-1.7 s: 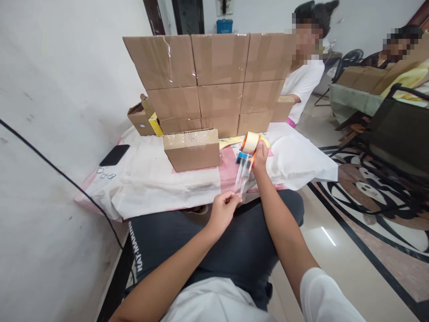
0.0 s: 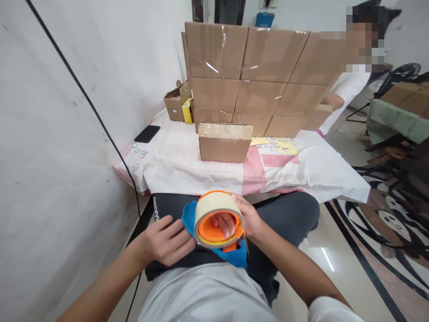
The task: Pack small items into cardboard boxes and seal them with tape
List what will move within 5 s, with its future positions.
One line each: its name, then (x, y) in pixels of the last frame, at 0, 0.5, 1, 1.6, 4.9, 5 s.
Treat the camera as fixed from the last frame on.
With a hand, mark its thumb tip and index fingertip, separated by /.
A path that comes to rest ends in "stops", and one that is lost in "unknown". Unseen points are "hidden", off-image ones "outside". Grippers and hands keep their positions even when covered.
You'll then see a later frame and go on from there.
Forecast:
orange and blue tape dispenser: (218, 227) (207, 186) (191, 210) (214, 200) hidden (270, 152)
strip of clear tape: hidden (208, 229) (195, 252) (209, 240) (200, 228) (200, 229)
left hand: (194, 235)/(186, 241) (201, 245)/(200, 254) (198, 275)/(191, 293) (200, 296)/(188, 312) (192, 242)/(187, 261) (191, 242)/(186, 262)
right hand: (231, 192)/(230, 215) (232, 160)/(220, 167) (223, 171)/(209, 167) (231, 175)/(224, 166) unknown

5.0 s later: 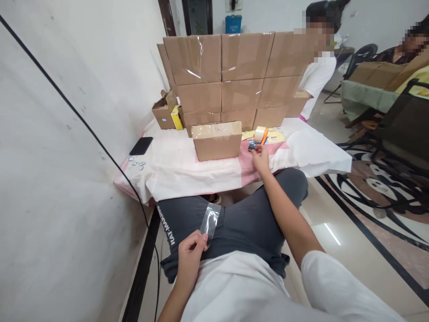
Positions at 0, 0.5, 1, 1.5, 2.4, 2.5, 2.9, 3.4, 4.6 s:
strip of clear tape: (210, 221) (208, 217) (234, 165) (224, 183) (220, 186) (221, 187) (221, 185) (221, 186) hidden
left hand: (205, 233)/(203, 252) (207, 228)/(205, 242) (185, 229)/(185, 239) (171, 223)/(177, 225) stops
right hand: (244, 151)/(247, 150) (206, 207)/(211, 211) (245, 154)/(246, 154) (234, 171)/(233, 169) (230, 172)/(227, 173) (230, 172)/(227, 172) (229, 171)/(227, 171) (229, 172)/(227, 171) (234, 149)/(230, 151)

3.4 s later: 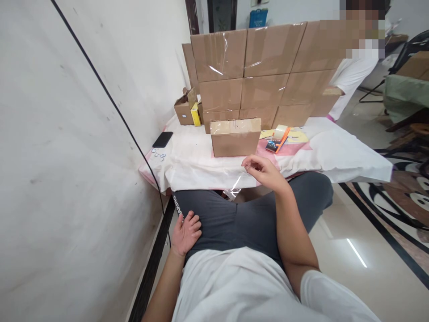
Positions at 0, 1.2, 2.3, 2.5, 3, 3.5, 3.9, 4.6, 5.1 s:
strip of clear tape: (237, 182) hidden (231, 120) (231, 120) (229, 124) (231, 127) (231, 131) hidden hidden
small cardboard box with taped flaps: (235, 138) (235, 138) (235, 138) (235, 138) (236, 134) (236, 130) (237, 131) (242, 125) (253, 129)
left hand: (185, 213)/(191, 214) (185, 214)/(191, 214) (217, 201)/(221, 204) (224, 179)/(225, 176) (235, 149)/(239, 135) (238, 150)/(240, 141) (238, 151)/(240, 144) (237, 137)/(242, 123) (242, 136)/(249, 124)
right hand: (246, 169)/(244, 168) (253, 147)/(249, 148) (234, 110)/(230, 110) (233, 110)/(229, 110) (232, 113)/(229, 114) (228, 121)/(231, 122) (226, 122)/(230, 125) (256, 140)/(260, 121) (260, 151)/(275, 126)

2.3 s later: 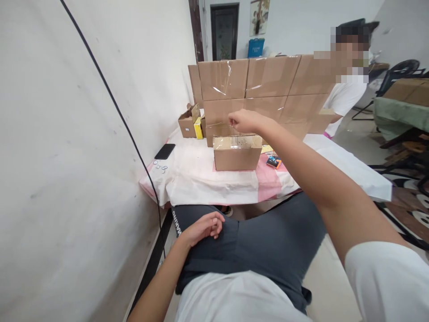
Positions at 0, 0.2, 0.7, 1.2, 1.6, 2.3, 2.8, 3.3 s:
strip of clear tape: (234, 137) (234, 137) (232, 140) (233, 142) (233, 146) hidden hidden hidden
small cardboard box with taped flaps: (237, 153) (237, 153) (238, 150) (238, 145) (239, 146) (245, 140) (257, 144) (345, 140)
left hand: (219, 219)/(223, 222) (226, 196)/(227, 192) (237, 164)/(241, 151) (240, 165)/(242, 157) (239, 166)/(242, 159) (238, 152)/(244, 139) (244, 152)/(251, 141) (246, 165)/(249, 166)
right hand: (237, 128)/(233, 128) (235, 128)/(232, 128) (234, 130)/(231, 131) (230, 137)/(233, 138) (228, 138)/(232, 141) (258, 156)/(261, 138) (261, 168)/(276, 144) (334, 152)/(377, 146)

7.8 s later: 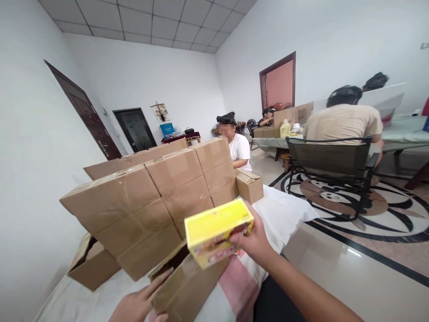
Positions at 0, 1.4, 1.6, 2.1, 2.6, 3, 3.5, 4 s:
open cardboard box: (188, 284) (183, 265) (193, 265) (187, 265) (184, 258) (190, 258) (194, 261) (191, 264)
yellow snack box: (219, 232) (180, 253) (192, 260) (189, 274) (192, 252) stops
left hand: (165, 311)/(170, 293) (165, 310)/(140, 310) (164, 315)/(139, 316) (167, 321)/outside (165, 303)/(153, 286) (170, 296)/(170, 274) (179, 286)/(181, 278) (169, 271)/(169, 250)
right hand: (230, 239)/(229, 211) (186, 255)/(184, 244) (186, 261)/(188, 251) (194, 274)/(190, 269) (197, 225)/(198, 222) (218, 233)/(212, 223) (219, 242)/(216, 227) (218, 244)/(214, 233)

